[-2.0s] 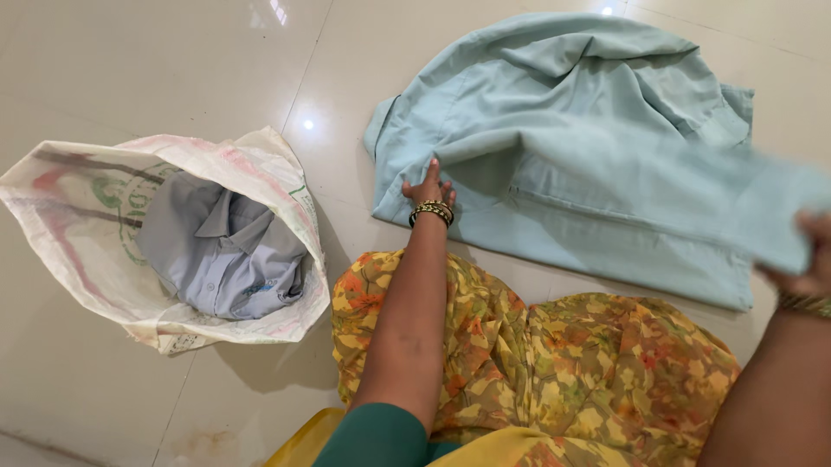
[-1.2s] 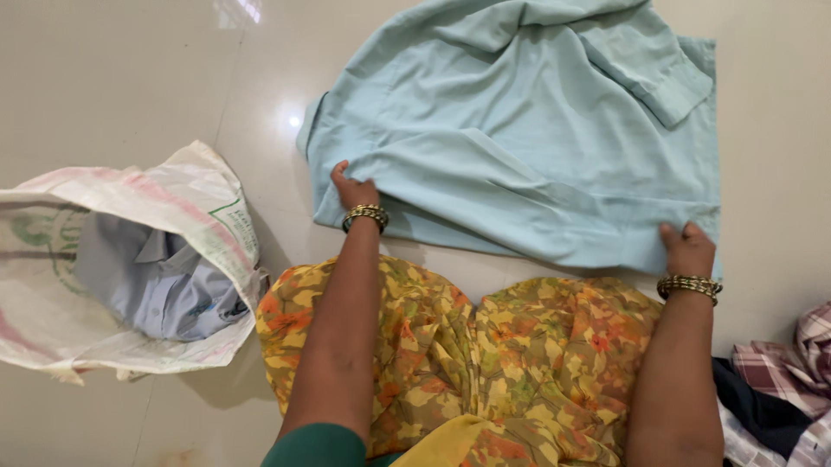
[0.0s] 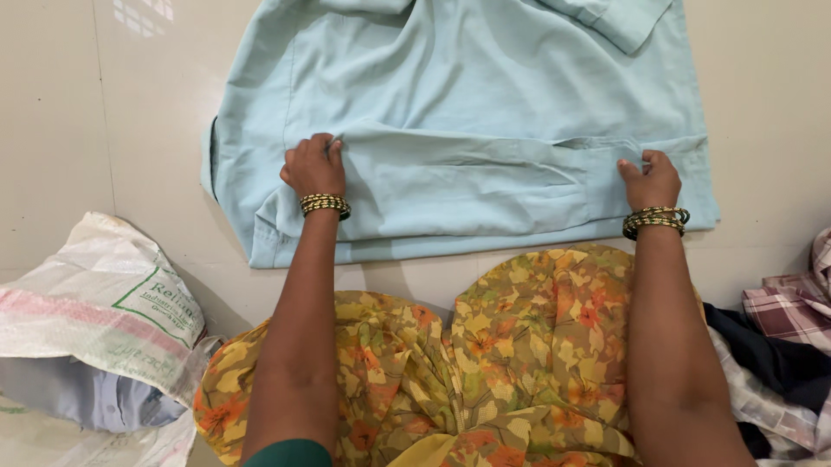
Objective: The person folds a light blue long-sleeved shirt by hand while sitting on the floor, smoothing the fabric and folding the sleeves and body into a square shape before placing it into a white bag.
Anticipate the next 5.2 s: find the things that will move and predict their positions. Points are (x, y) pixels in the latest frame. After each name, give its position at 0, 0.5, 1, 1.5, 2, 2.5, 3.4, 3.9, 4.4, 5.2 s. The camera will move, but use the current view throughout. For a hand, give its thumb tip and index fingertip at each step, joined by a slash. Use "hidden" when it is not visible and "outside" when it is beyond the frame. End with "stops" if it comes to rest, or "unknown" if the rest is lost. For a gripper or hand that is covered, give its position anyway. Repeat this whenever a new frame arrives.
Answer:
light blue long-sleeved shirt: (474, 110) (461, 106) (468, 101) (464, 99) (452, 101) (452, 106) (459, 106) stops
left hand: (339, 143)/(328, 135) (297, 184)/(289, 189) (279, 190)/(281, 205) (271, 203)/(268, 201) (256, 194)/(219, 183) (399, 205)/(376, 171) (385, 154)/(358, 117) (373, 163)/(341, 126) (407, 200)/(381, 164) (436, 170)/(416, 128)
right hand: (620, 163)/(640, 158) (600, 188)/(648, 151) (610, 190)/(637, 174) (623, 193)/(633, 173) (616, 178)/(635, 151) (449, 206)/(463, 167) (421, 181)/(430, 141) (489, 164)/(511, 131) (487, 186)/(503, 151) (430, 180)/(429, 144)

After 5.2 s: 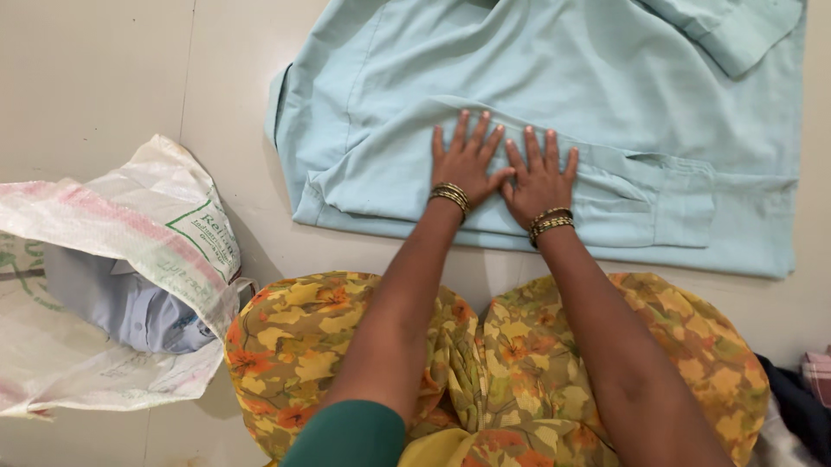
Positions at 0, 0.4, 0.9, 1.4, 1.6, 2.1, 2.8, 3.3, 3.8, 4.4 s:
left hand: (514, 170)/(501, 124) (403, 137)/(375, 101) (468, 199)/(451, 162) (384, 173)/(343, 155) (478, 201)/(464, 161) (456, 172)/(430, 133) (519, 173)/(537, 134) (438, 160)/(416, 118) (444, 150)/(416, 113) (440, 151)/(426, 109)
right hand: (502, 178)/(510, 142) (565, 158)/(597, 126) (478, 219)/(490, 182) (528, 208)/(552, 175) (488, 222)/(496, 187) (563, 188)/(594, 157) (521, 175)/(530, 140) (566, 174)/(591, 144) (577, 165)/(605, 135) (608, 161)/(631, 131)

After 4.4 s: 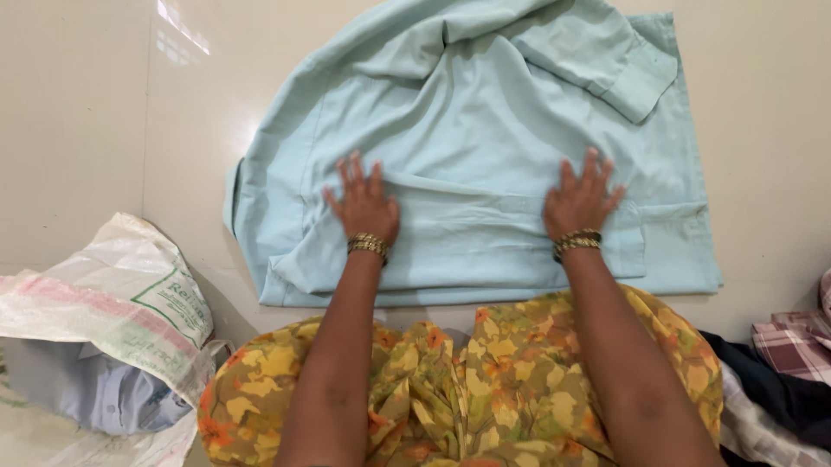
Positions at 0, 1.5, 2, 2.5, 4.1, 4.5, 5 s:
light blue long-sleeved shirt: (480, 158) (484, 166) (475, 158) (459, 145) (492, 190) (484, 176) (482, 172)
left hand: (395, 200)/(377, 164) (437, 221)/(425, 183) (445, 225)/(435, 187) (443, 226)/(433, 188) (434, 234)/(425, 196) (338, 101)/(321, 92) (304, 93)/(296, 90)
right hand: (548, 193)/(564, 164) (605, 112)/(617, 95) unknown

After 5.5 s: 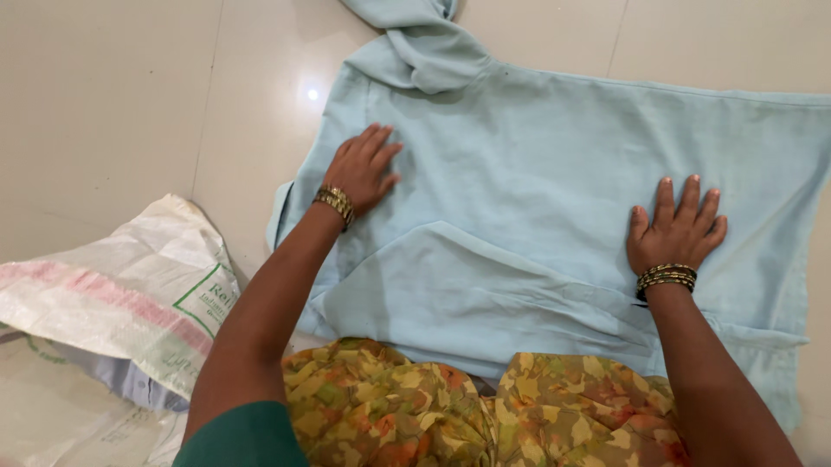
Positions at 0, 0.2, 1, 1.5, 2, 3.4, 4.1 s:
light blue long-sleeved shirt: (552, 227) (550, 225) (538, 228) (538, 227) (541, 228) (537, 224) (534, 220)
left hand: (386, 168)/(380, 138) (349, 156)/(317, 118) (386, 185)/(366, 143) (395, 152)/(388, 108) (426, 178)/(409, 132) (559, 237)/(564, 192) (559, 236)/(564, 191)
right hand: (637, 211)/(665, 185) (642, 209)/(671, 182) (480, 171)/(493, 140) (413, 168)/(407, 135) (485, 199)/(494, 160) (770, 301)/(780, 310) (767, 328)/(786, 332)

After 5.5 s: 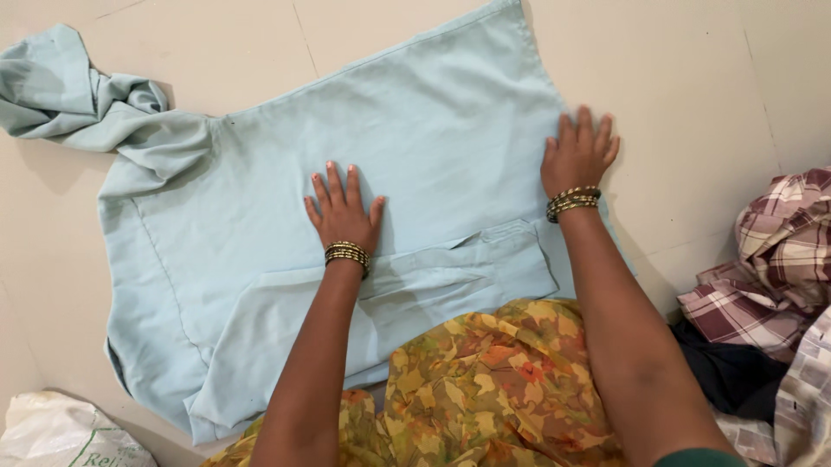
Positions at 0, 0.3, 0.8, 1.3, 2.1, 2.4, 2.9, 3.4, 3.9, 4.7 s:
light blue long-sleeved shirt: (364, 223) (360, 223) (361, 219) (359, 245) (352, 237) (355, 238) (356, 229) (365, 219) (358, 216) (367, 220)
left hand: (382, 197)/(353, 165) (390, 204)/(375, 170) (392, 198)/(374, 168) (453, 146)/(444, 138) (435, 122)/(439, 137) (449, 114)/(453, 122) (398, 176)/(378, 146) (401, 184)/(386, 153) (387, 199)/(376, 164) (323, 181)/(281, 159)
right hand: (541, 138)/(553, 114) (538, 92)/(542, 78) (515, 110)/(519, 93) (527, 160)/(518, 155) (548, 155)/(554, 159) (581, 156)/(586, 154) (514, 105)/(520, 93) (557, 40)/(556, 30) (446, 175)/(447, 140) (465, 135)/(485, 93)

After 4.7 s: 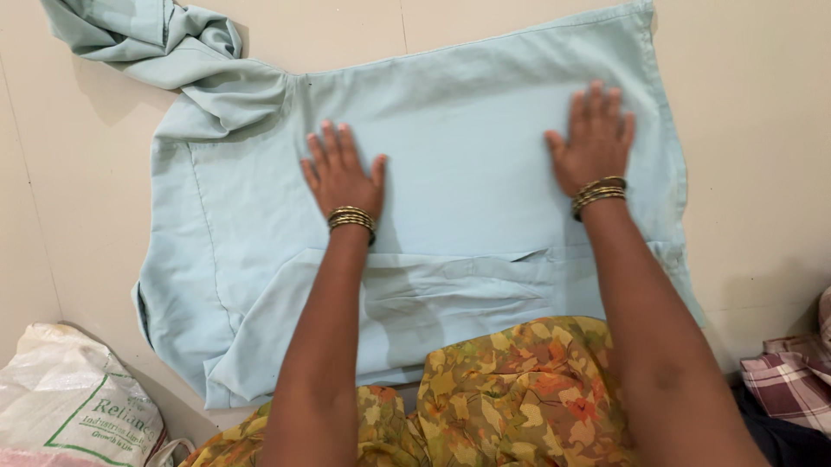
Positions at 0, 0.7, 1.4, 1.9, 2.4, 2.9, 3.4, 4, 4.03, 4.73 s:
light blue long-sleeved shirt: (422, 208) (421, 207) (407, 209) (400, 220) (405, 222) (419, 225) (430, 231) (419, 225) (419, 225) (407, 212)
left hand: (384, 157)/(343, 125) (417, 129)/(380, 89) (430, 93)/(404, 47) (417, 138)/(389, 95) (424, 192)/(391, 151) (463, 267)/(444, 220) (393, 251)/(374, 214) (313, 203)/(288, 167) (314, 203)/(291, 166) (258, 79)/(276, 36)
right hand: (548, 134)/(581, 92) (505, 109)/(525, 63) (480, 76)/(498, 27) (533, 107)/(566, 65) (581, 169)/(610, 131) (580, 239)/(605, 201) (405, 247)/(394, 213) (342, 209)/(329, 174) (331, 214)/(317, 179) (588, 61)/(576, 10)

